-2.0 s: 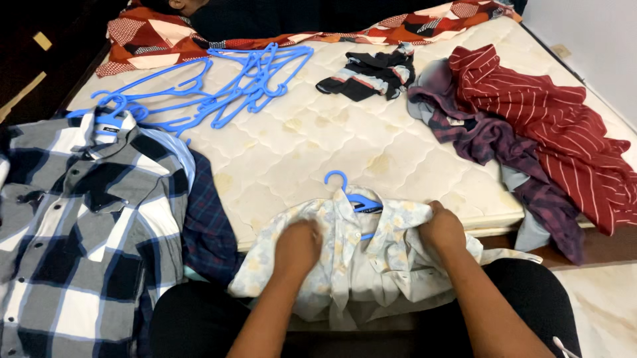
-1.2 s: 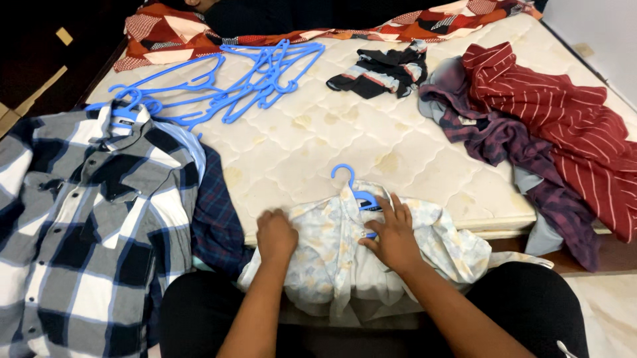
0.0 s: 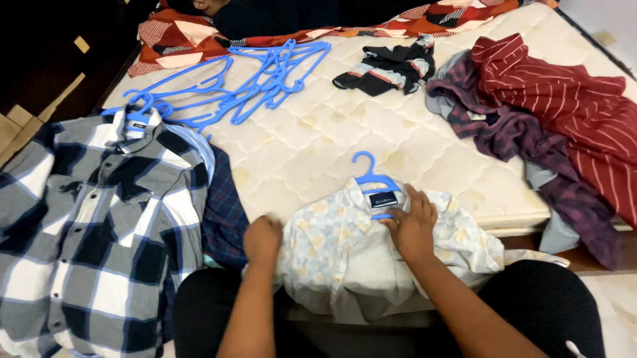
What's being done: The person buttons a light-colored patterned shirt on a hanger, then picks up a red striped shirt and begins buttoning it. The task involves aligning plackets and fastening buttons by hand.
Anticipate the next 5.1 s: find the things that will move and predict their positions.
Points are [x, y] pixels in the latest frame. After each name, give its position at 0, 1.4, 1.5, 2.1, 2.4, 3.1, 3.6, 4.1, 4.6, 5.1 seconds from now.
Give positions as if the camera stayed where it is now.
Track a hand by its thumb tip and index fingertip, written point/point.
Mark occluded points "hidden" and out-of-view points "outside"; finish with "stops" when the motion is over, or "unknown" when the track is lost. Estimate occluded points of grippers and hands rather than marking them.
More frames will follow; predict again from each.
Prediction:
blue plastic hanger: [371, 178] [368, 183] [366, 183] [364, 187] [368, 185] [364, 187] [366, 185] [365, 188] [368, 189] [368, 193]
left hand: [279, 219]/[271, 225] [359, 233]/[350, 235] [358, 228]/[350, 227] [334, 232]/[332, 226] [334, 243]/[336, 236] [363, 232]/[366, 218] [361, 234]/[371, 223] [361, 231]/[364, 228] [359, 231]/[358, 223] [359, 235]/[358, 229]
right hand: [382, 223]/[389, 213] [412, 231]/[418, 208] [395, 233]/[392, 215] [365, 236]/[369, 230] [374, 230]/[380, 221] [396, 240]/[377, 230] [380, 233]/[377, 226] [370, 234]/[369, 227] [366, 235]/[367, 230] [367, 242]/[367, 235]

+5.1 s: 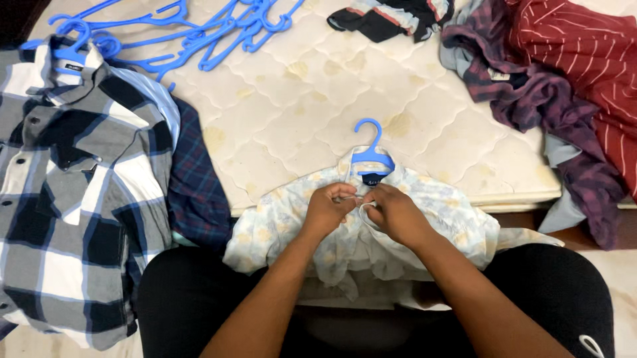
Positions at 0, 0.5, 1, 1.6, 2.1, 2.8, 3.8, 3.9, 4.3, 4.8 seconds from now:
right hand: [367, 211]/[367, 202] [362, 207]/[366, 196] [362, 203]/[364, 197] [365, 197]/[366, 191] [368, 200]/[368, 200] stops

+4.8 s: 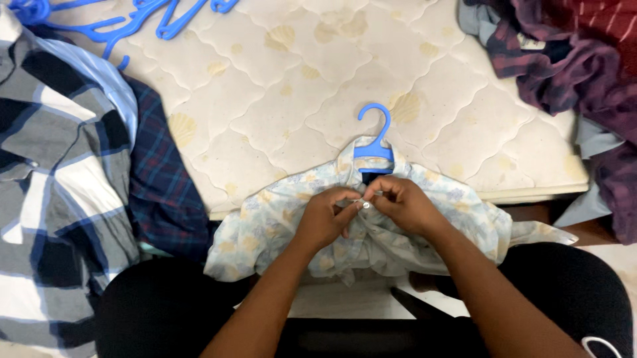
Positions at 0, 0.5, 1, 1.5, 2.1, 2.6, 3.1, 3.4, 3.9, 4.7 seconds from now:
light floral patterned shirt: [360, 219] [364, 221] [358, 226] [366, 219] [361, 204] [359, 215] [365, 219] [363, 213] [354, 186] [354, 181]
blue plastic hanger: [374, 149] [378, 151] [375, 159] [380, 152] [376, 137] [374, 143] [374, 137] [387, 120] [351, 76] [352, 74]
left hand: [363, 207]/[362, 200] [364, 205]/[365, 197] [338, 197]/[342, 191] [338, 222]/[344, 219] [370, 248]/[358, 224] [308, 194]/[283, 186] [294, 189]/[274, 186] [285, 186]/[258, 157] [307, 193]/[276, 166] [321, 200]/[305, 192]
right hand: [374, 200]/[370, 201] [365, 193]/[368, 184] [399, 212]/[405, 220] [381, 274]/[396, 260] [387, 262]/[387, 258] [433, 186]/[426, 190] [458, 175]/[447, 173] [473, 157]/[464, 160] [430, 111]/[431, 95] [382, 259]/[378, 242]

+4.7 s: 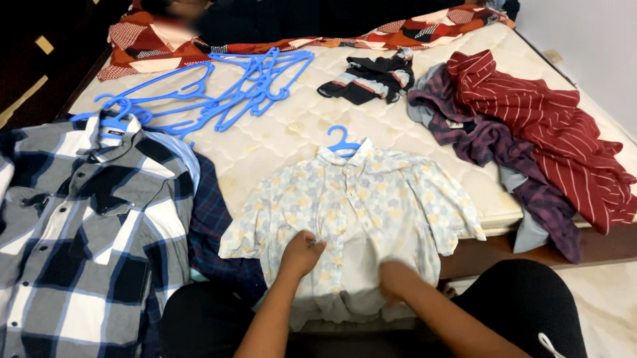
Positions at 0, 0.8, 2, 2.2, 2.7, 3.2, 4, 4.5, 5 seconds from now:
light floral patterned shirt: [350, 227] [348, 234] [348, 233] [350, 233] [353, 236] [356, 237] stops
blue plastic hanger: [342, 145] [344, 148] [339, 155] [340, 157] [347, 171] stops
left hand: [325, 242]/[312, 238] [235, 228]/[232, 242] [251, 244]/[220, 237] [241, 260]/[218, 246] [310, 245]/[302, 233] [348, 234]/[345, 224] [359, 244]/[357, 244] [360, 243]/[360, 242] [357, 241]/[354, 232]
right hand: [380, 295]/[375, 282] [457, 225]/[464, 231] [445, 224]/[452, 234] [467, 223]/[476, 230] [422, 221]/[432, 211] [371, 242]/[368, 235] [369, 242]/[371, 240] [363, 242]/[367, 238] [362, 242]/[363, 237]

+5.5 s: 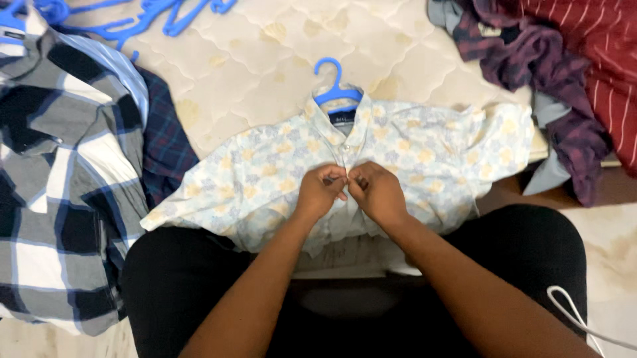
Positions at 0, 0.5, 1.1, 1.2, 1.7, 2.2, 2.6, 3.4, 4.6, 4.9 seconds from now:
light floral patterned shirt: [346, 174] [349, 183] [348, 178] [348, 177] [346, 178] [346, 181] [346, 178] [348, 183] [349, 182] [353, 186]
left hand: [344, 180]/[346, 178] [346, 187]/[347, 184] [350, 181]/[351, 182] [349, 180]/[350, 181] [349, 180]/[346, 181] [346, 184]/[345, 178] [345, 186]/[344, 180] [348, 186]/[346, 187] [340, 218]/[335, 214] [341, 216]/[341, 214]
right hand: [352, 182]/[355, 176] [357, 188]/[356, 180] [349, 188]/[355, 177] [350, 188]/[354, 177] [354, 184]/[354, 178] [353, 184]/[354, 179] [354, 183]/[353, 180] [363, 181]/[357, 179] [344, 201]/[368, 208] [356, 199]/[368, 201]

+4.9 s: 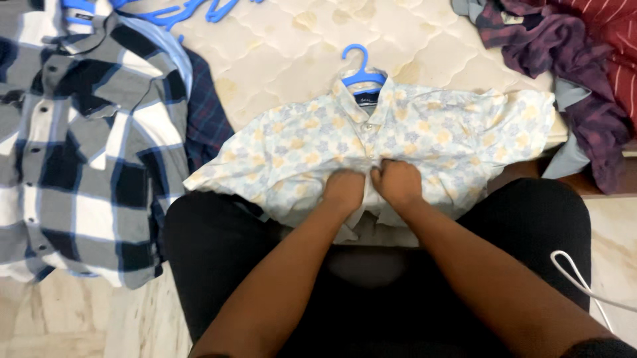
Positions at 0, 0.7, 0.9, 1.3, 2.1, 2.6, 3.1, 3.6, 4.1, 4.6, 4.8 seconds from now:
light floral patterned shirt: [370, 157] [371, 142] [375, 147] [366, 149] [361, 150] stops
blue plastic hanger: [362, 76] [365, 57] [369, 64] [363, 67] stops
left hand: [358, 186]/[357, 185] [357, 165]/[359, 166] [356, 174]/[357, 177] [350, 177]/[349, 177] [362, 174]/[369, 169] [360, 173]/[361, 166] [371, 174]/[364, 169] [366, 168]/[363, 167] stops
right hand: [373, 169]/[385, 172] [405, 178]/[410, 177] [406, 174]/[412, 173] [395, 176]/[399, 174] [372, 177]/[376, 174] [372, 180]/[370, 173] [373, 182]/[373, 178] [366, 185]/[371, 175] [368, 187]/[375, 176] [370, 181]/[373, 173] [372, 182]/[374, 171]

